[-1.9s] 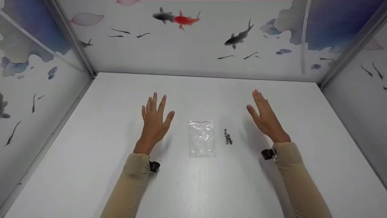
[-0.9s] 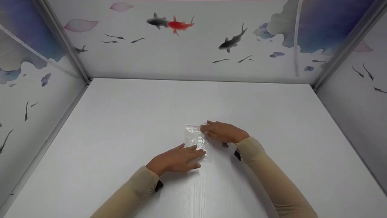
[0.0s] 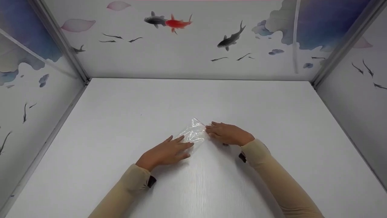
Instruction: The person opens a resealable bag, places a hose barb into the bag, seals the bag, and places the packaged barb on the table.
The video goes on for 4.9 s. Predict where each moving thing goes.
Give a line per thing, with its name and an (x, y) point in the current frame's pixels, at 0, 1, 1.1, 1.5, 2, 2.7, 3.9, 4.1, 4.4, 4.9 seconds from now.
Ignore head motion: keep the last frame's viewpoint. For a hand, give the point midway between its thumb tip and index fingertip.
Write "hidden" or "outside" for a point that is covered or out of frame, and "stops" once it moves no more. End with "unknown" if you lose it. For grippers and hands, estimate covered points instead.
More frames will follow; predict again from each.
clear resealable plastic bag: (192, 134) (186, 130) (186, 131) (187, 130) (187, 130) (184, 129) stops
left hand: (194, 150) (181, 140) (182, 140) (187, 135) (200, 132) stops
right hand: (210, 133) (206, 142) (206, 143) (208, 139) (210, 128) (208, 130) stops

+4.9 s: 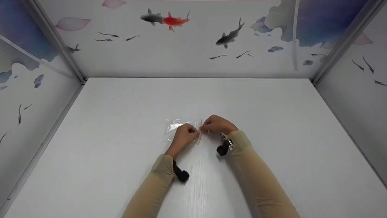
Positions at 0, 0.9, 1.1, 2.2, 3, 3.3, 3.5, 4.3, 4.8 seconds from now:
clear resealable plastic bag: (183, 128) (182, 129) (183, 129) (192, 130) (194, 134) (194, 134) (194, 134) (193, 131) (194, 128)
left hand: (200, 134) (199, 130) (199, 128) (190, 126) (188, 133) (189, 133) (191, 129) (201, 126) (201, 125)

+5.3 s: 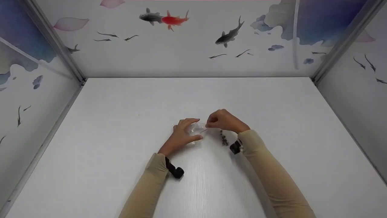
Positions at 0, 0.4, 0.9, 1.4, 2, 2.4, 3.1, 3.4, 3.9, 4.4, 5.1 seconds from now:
small metal hose barb: hidden (221, 131) (221, 131) (221, 131) (221, 131) (220, 130) (215, 124) (211, 123) (204, 125) hidden hidden
right hand: (209, 127) (213, 127) (222, 130) (224, 132) (223, 132) (222, 131) (218, 124) (215, 123) (207, 125) (206, 126) (216, 127)

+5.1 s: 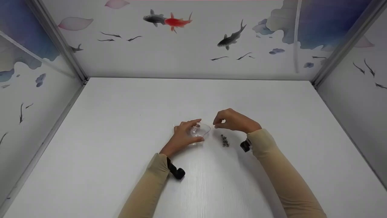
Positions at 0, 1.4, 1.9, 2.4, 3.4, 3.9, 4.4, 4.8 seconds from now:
small metal hose barb: (222, 136) (222, 136) (221, 136) (221, 135) (209, 126) hidden hidden hidden
right hand: (217, 128) (223, 137) (223, 137) (223, 134) (212, 128) (208, 128) (217, 130) (224, 133)

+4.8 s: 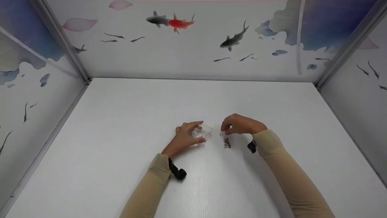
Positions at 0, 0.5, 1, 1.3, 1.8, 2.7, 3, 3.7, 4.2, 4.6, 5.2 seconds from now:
small metal hose barb: hidden (225, 139) (225, 139) (225, 139) (226, 139) (220, 132) (215, 129) (206, 128) hidden hidden hidden
right hand: (226, 134) (229, 139) (229, 141) (229, 141) (228, 140) (223, 133) (218, 130) (209, 129) (209, 129) (215, 130) (224, 136)

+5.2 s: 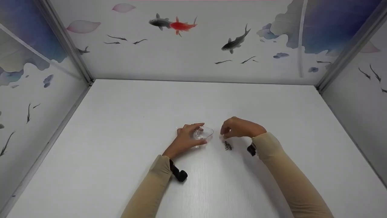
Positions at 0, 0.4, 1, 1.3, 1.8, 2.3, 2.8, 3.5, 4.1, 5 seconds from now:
small metal hose barb: (226, 142) (225, 142) (224, 142) (223, 142) (224, 141) (221, 134) (216, 131) (208, 131) hidden hidden
right hand: (225, 138) (227, 142) (226, 142) (225, 142) (226, 141) (224, 136) (219, 132) (211, 131) (213, 131) (227, 141)

